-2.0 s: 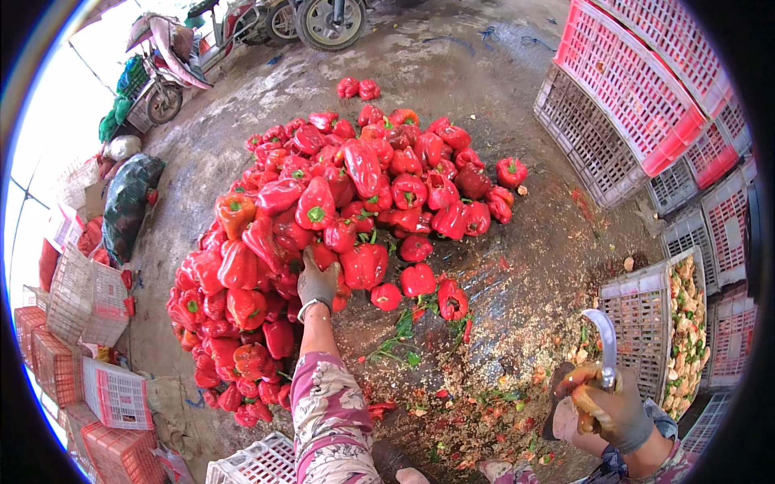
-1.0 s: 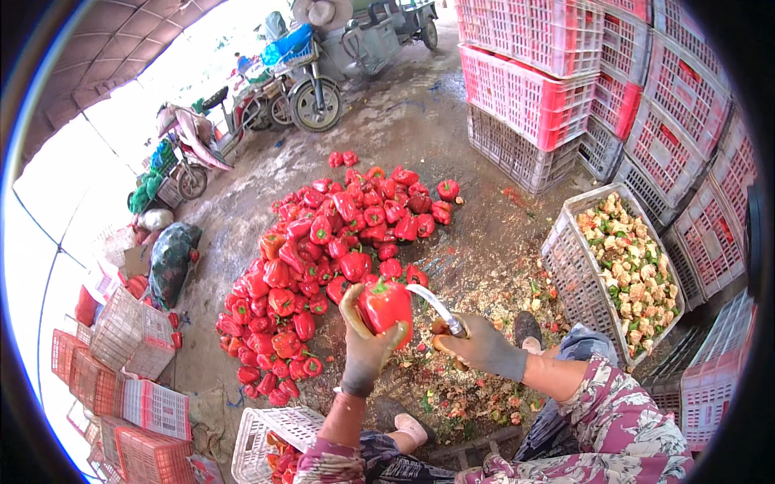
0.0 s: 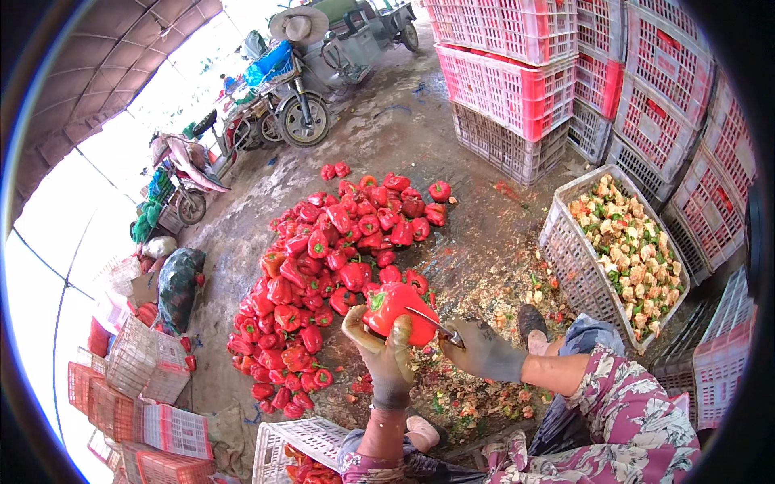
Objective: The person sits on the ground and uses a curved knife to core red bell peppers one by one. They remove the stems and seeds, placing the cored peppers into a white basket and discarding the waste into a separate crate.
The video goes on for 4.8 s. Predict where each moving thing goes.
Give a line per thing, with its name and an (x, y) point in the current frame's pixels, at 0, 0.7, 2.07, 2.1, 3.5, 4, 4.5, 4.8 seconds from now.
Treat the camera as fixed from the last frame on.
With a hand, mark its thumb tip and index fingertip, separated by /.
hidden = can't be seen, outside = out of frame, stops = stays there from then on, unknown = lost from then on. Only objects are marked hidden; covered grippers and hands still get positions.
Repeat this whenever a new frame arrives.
curved knife: (438, 327) (437, 302) (466, 277) (461, 280) (424, 331) (451, 309) (546, 226) (528, 228)
red bell pepper with green stem: (400, 313) (427, 330) (440, 339) (437, 341) (437, 358) (443, 364) (402, 357) (301, 410)
left hand: (408, 319)/(367, 306) (430, 331)/(400, 308) (410, 327)/(412, 314) (408, 325)/(409, 314) (443, 353)/(436, 330) (450, 349)/(457, 330) (374, 334)/(404, 323) (271, 401)/(278, 393)
right hand: (444, 345)/(447, 329) (440, 336)/(433, 292) (459, 325)/(441, 308) (455, 326)/(438, 308) (438, 348)/(426, 317) (460, 337)/(456, 320) (537, 237)/(542, 213) (599, 185)/(605, 181)

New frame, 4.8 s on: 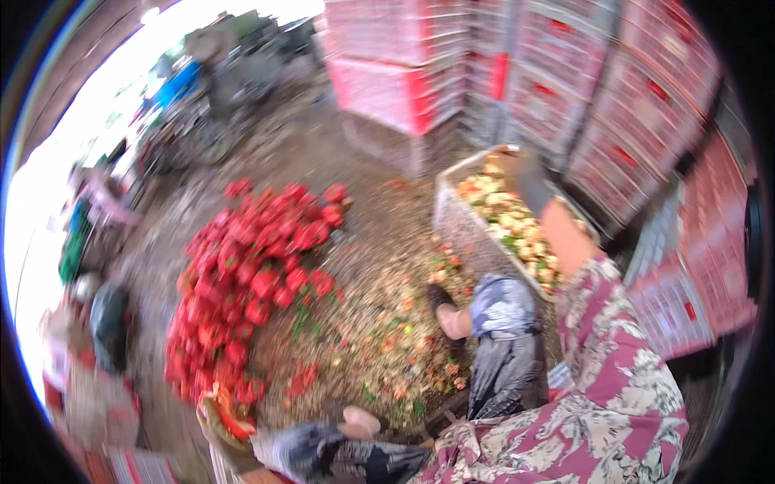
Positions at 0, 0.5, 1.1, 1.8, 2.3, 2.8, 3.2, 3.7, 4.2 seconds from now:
curved knife: (400, 207) (369, 215) (355, 248) (362, 255) (335, 294) (345, 300) (345, 318) (323, 285) (342, 269)
red bell pepper with green stem: (230, 413) outside hidden hidden hidden hidden hidden hidden hidden
round red bell pepper: hidden hidden (253, 310) (278, 304) (292, 297) (307, 304) (278, 299) (323, 319) (334, 324)
left hand: (201, 407)/(207, 400) outside (261, 312)/(252, 311) (288, 300)/(270, 302) (317, 306)/(275, 285) (335, 313)/(291, 292) (286, 294)/(257, 299) (327, 310)/(307, 304) (319, 316)/(316, 306)
right hand: (472, 162)/(478, 159) (366, 248)/(370, 250) (353, 280)/(354, 285) (354, 284)/(358, 290) (341, 318)/(342, 310) (351, 324)/(348, 313) (349, 338)/(353, 331) (335, 326)/(322, 291) (347, 317)/(332, 295)

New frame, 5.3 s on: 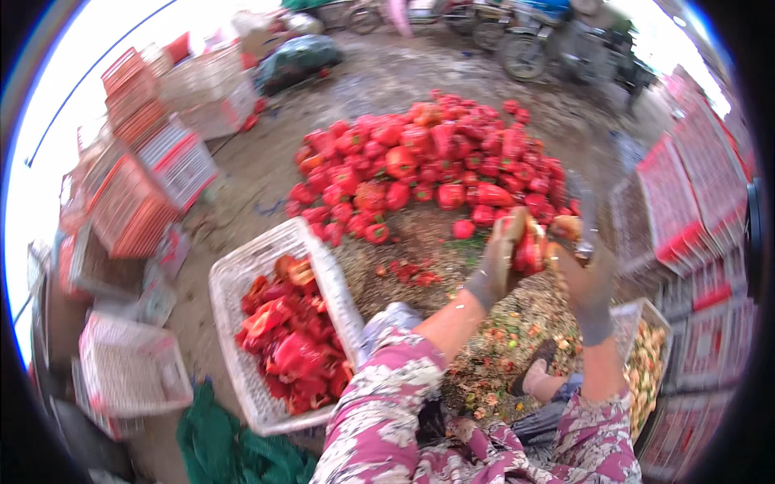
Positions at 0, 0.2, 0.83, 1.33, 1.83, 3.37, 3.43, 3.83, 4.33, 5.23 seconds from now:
curved knife: (586, 220) (563, 251) (552, 288) (560, 281) (580, 284) (679, 345) (682, 346) (622, 285) (608, 279) (568, 280)
round red bell pepper: (528, 246) (540, 266) (537, 312) (542, 309) (546, 320) (296, 305) (288, 310) hidden hidden hidden
large long red bell pepper: (490, 195) (490, 195) (490, 195) (490, 195) (490, 195) (490, 195) (490, 195) (490, 195) (499, 195) (561, 251)
left hand: (513, 213)/(530, 216) (518, 226)/(554, 249) (556, 291)/(547, 290) (567, 284)/(562, 294) (574, 294)/(571, 311) (308, 278)/(294, 258) (296, 279)/(280, 267) (451, 208)/(435, 204) (491, 187)/(464, 183) (547, 261)/(549, 229)
right hand: (553, 252)/(561, 225) (548, 278)/(563, 247) (544, 315)/(557, 295) (547, 309)/(556, 296) (563, 316)/(559, 305) (666, 335)/(677, 329) (677, 349)/(691, 340) (603, 292)/(598, 299) (587, 286)/(585, 289) (559, 297)/(560, 295)

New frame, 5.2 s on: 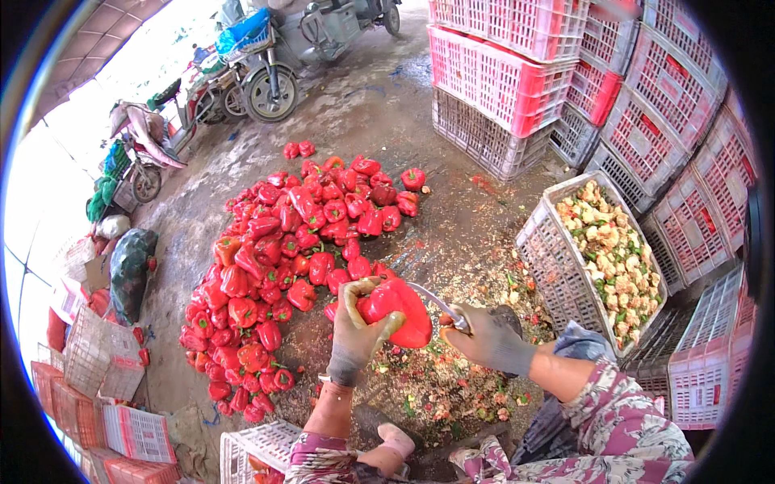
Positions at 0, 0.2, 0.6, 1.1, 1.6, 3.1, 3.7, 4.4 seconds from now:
curved knife: (441, 305) (433, 323) (441, 338) (443, 315) (435, 334) (308, 320) (418, 337) (423, 315)
large long red bell pepper: (396, 312) (413, 350) (422, 350) (406, 359) (440, 383) (339, 365) (441, 378) (427, 385)
left hand: (401, 316)/(374, 287) (415, 345)/(383, 313) (412, 344)/(381, 325) (385, 350)/(360, 326) (444, 361)/(422, 345) (281, 355)/(306, 333) (438, 381)/(445, 365) (437, 390)/(417, 345)
right hand: (445, 334)/(449, 323) (440, 356)/(439, 332) (452, 365)/(449, 341) (447, 354)/(444, 322) (443, 377)/(429, 333) (299, 389)/(285, 341) (430, 363)/(427, 336) (432, 362)/(422, 339)

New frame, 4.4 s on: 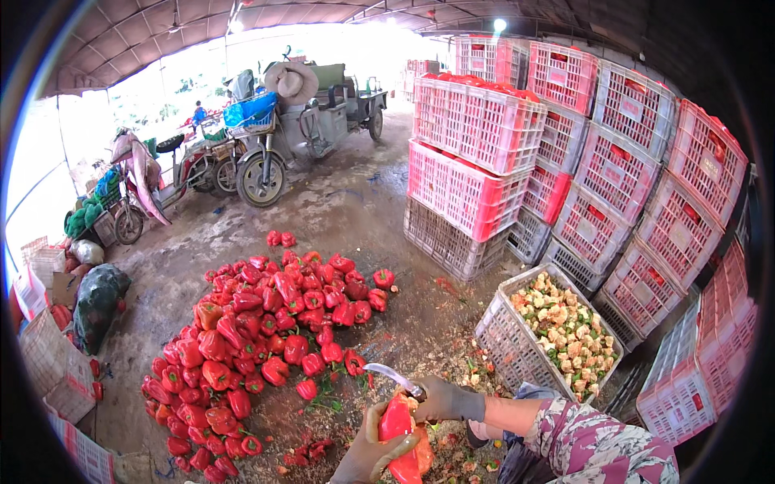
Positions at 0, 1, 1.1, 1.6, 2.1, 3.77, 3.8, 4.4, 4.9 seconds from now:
curved knife: (398, 379) (439, 327) (447, 326) (543, 296) (463, 334) (407, 400) (409, 404) (408, 379) (409, 381)
large long red bell pepper: (403, 438) (375, 442) (351, 451) outside stops
small red bell pepper: (308, 390) (308, 390) (308, 390) (308, 390) (308, 390) (361, 386) (358, 383) (402, 401) (408, 411)
left hand: (415, 432)/(395, 399) (358, 426)/(368, 404) (328, 428)/(342, 409) outside (306, 405)/(293, 398) (367, 388)/(345, 378) (358, 386)/(339, 377) (391, 395)/(394, 387) (412, 403)/(404, 397)
right hand: (408, 415)/(397, 399) (425, 364)/(419, 356) (441, 356)/(430, 359) (534, 326)/(532, 311) (457, 363)/(453, 359) (423, 421)/(421, 415) (424, 424)/(423, 417) (415, 411)/(406, 376) (421, 409)/(412, 389)

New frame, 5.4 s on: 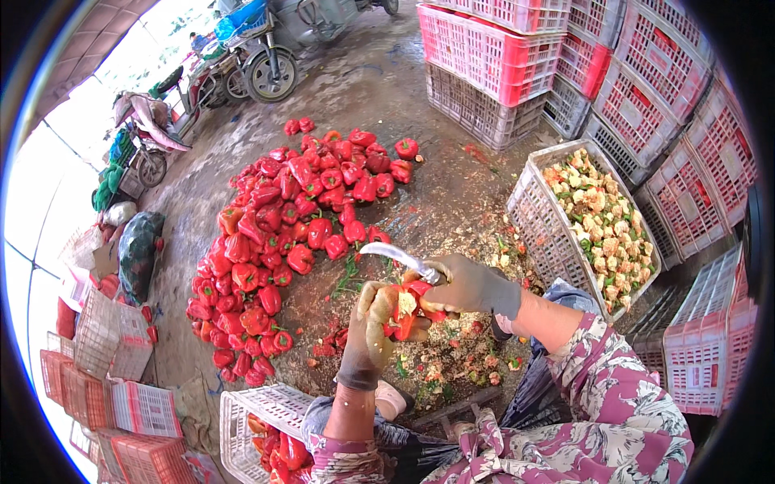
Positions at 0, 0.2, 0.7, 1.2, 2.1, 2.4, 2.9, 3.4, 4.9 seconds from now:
curved knife: (407, 259) (405, 264) (444, 235) (414, 235) (424, 237) (418, 249) (394, 318) (418, 326) (407, 270)
small red bell pepper: (411, 307) (406, 306) (363, 296) (405, 293) (403, 303) (405, 299) (395, 320) (404, 347) (399, 293)
left hand: (387, 291)/(403, 293) (385, 286)/(403, 290) (334, 281)/(352, 279) (401, 290)/(401, 290) (386, 297)/(396, 293) (393, 294)/(402, 291) (383, 317)/(384, 318) (393, 349)/(398, 345) (375, 278)/(400, 280)
right hand: (423, 298)/(410, 285) (419, 298)/(413, 283) (426, 286)/(412, 270) (413, 280)/(407, 270) (422, 286)/(422, 287) (426, 282)/(430, 278) (425, 310)/(427, 298) (428, 327)/(426, 307) (414, 304)/(412, 284)

